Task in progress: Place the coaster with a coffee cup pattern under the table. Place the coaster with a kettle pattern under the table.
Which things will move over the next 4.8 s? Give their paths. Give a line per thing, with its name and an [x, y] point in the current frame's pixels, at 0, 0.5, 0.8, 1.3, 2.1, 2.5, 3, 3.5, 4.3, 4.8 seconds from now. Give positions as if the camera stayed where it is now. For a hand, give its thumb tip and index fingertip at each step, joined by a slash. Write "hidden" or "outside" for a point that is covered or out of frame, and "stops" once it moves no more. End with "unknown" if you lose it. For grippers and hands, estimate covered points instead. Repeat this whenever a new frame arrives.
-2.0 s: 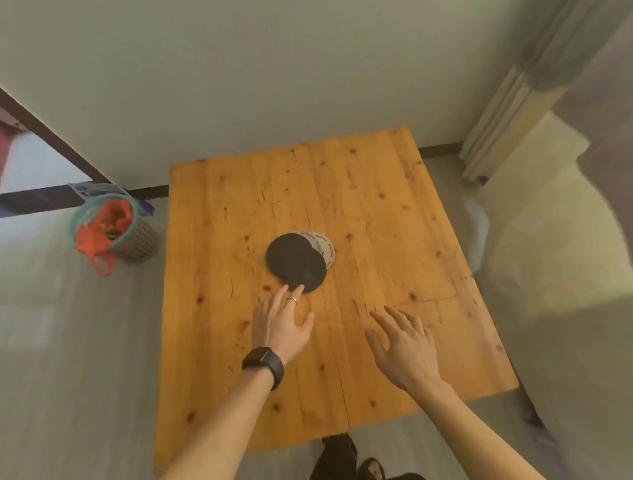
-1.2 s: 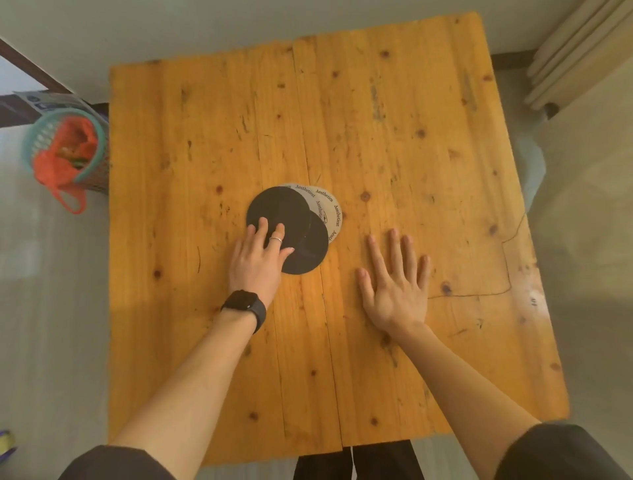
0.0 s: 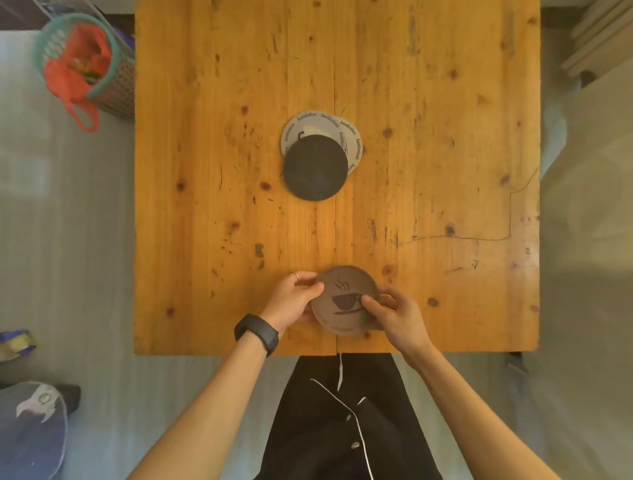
brown coffee cup coaster: [345, 299] [339, 314] [339, 315] [338, 311] [339, 308] [338, 308] [334, 313] stops
green polka-dot kettle coaster: [315, 167] [315, 167] [315, 167] [315, 167] [315, 167] [315, 167] [318, 166] [318, 163] [404, 315] [555, 454]
left hand: [323, 283]/[321, 277] [314, 301]/[313, 298] [314, 305]/[309, 299] [312, 301]/[308, 296] [314, 302]/[311, 291] [315, 302]/[311, 290] [328, 202]/[323, 174] [312, 188]/[329, 168] [360, 300]/[359, 280] [526, 381]/[534, 364]
right hand: [363, 296]/[364, 293] [369, 308]/[370, 310] [368, 308]/[371, 309] [367, 303]/[370, 306] [364, 303]/[371, 302] [365, 306]/[365, 298] [371, 209]/[387, 177] [371, 211]/[388, 180] [430, 324]/[432, 306] [569, 442]/[593, 430]

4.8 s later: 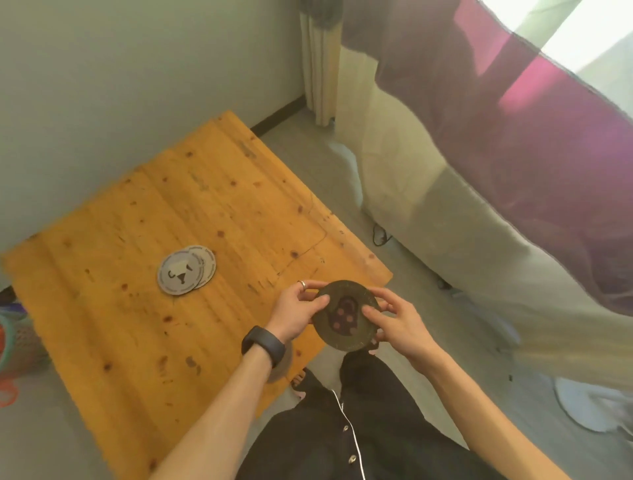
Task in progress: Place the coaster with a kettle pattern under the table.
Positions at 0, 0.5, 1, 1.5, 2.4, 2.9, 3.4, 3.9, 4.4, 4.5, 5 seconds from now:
green polka-dot kettle coaster: [345, 315] [449, 245] [443, 211] [364, 165] [281, 178] [278, 193] stops
left hand: [327, 296]/[329, 286] [429, 237]/[422, 230] [422, 218]/[411, 215] [352, 182]/[344, 181] [291, 188]/[292, 193] [287, 205]/[286, 212] [287, 204]/[286, 207] [288, 203]/[287, 205] [285, 203]/[282, 207] [277, 209]/[274, 218] [195, 254]/[203, 279]
right hand: [363, 305]/[359, 291] [474, 249]/[474, 242] [466, 205]/[465, 200] [380, 151]/[379, 147] [270, 165]/[268, 166] [266, 180]/[265, 181] [267, 180]/[267, 178] [268, 181]/[266, 177] [268, 178]/[265, 184] [262, 182]/[258, 189] [218, 216]/[195, 219]

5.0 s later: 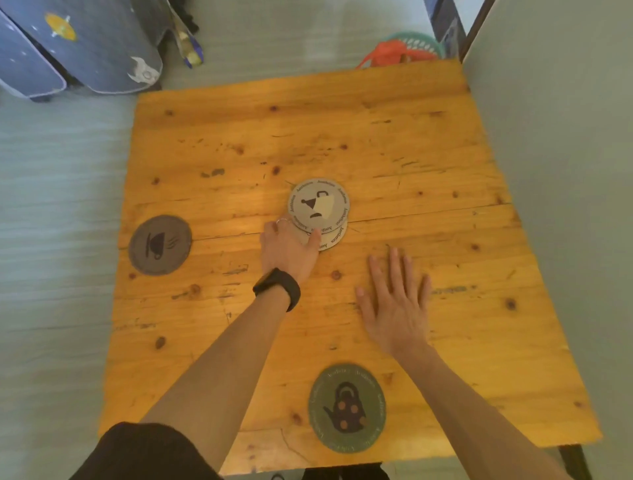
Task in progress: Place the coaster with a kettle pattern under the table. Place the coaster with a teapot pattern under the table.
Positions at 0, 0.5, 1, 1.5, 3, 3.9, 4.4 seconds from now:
gray teapot coaster: [318, 206] [324, 205] [341, 226] outside outside [477, 198] [466, 205]
left hand: [317, 228]/[289, 223] [325, 220]/[298, 204] [327, 235]/[316, 199] outside/[439, 441] outside/[611, 225] [489, 217]/[479, 228] [475, 225]/[469, 233]
right hand: [363, 286]/[378, 254] [363, 289]/[379, 257] [375, 292]/[379, 268] outside outside [480, 169]/[469, 172] [463, 182]/[460, 177]

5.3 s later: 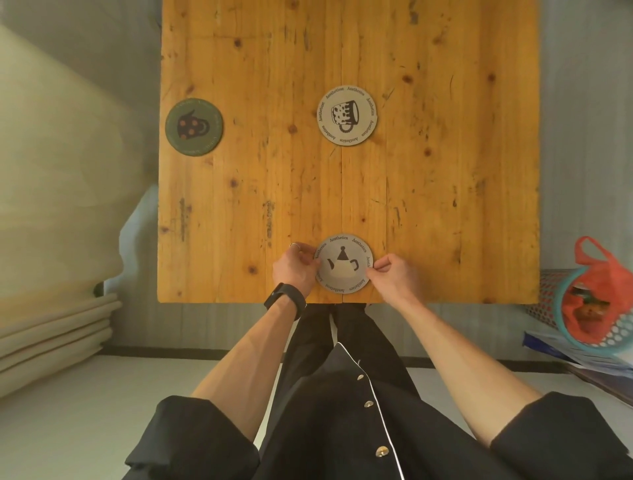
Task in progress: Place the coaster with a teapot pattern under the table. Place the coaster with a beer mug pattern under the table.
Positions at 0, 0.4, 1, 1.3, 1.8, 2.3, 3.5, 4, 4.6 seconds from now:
beige beer mug coaster: [347, 116] [347, 116] [347, 116] [347, 116] [349, 119] [353, 137] outside outside outside
left hand: [317, 258]/[314, 252] [317, 259]/[312, 253] [320, 249]/[319, 237] [331, 161]/[315, 147] [342, 123]/[321, 101] [332, 141]/[322, 130] outside outside outside
right hand: [364, 268]/[372, 267] [366, 267]/[373, 266] [366, 261]/[368, 255] [373, 184]/[387, 160] [373, 176]/[393, 147] [385, 162]/[392, 160] outside outside outside

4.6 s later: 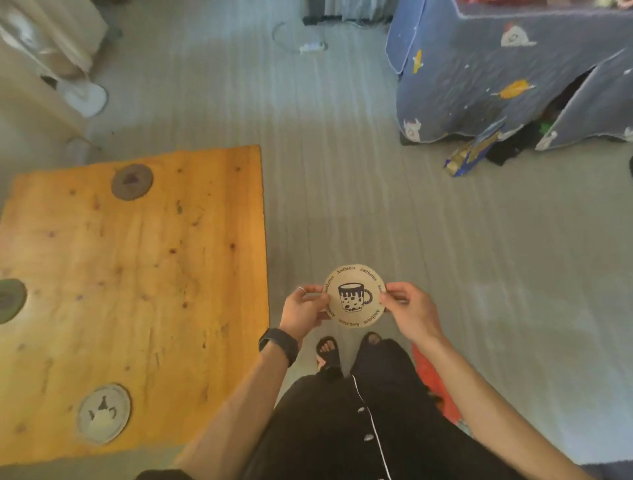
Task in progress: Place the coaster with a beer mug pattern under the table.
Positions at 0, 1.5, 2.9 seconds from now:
beige beer mug coaster: [354, 296] [229, 260] [231, 268]
left hand: [327, 296]/[324, 293] [226, 282]/[228, 285] [232, 290]/[217, 286]
right hand: [379, 294]/[383, 289] [229, 243]/[226, 240] [230, 252]/[221, 250]

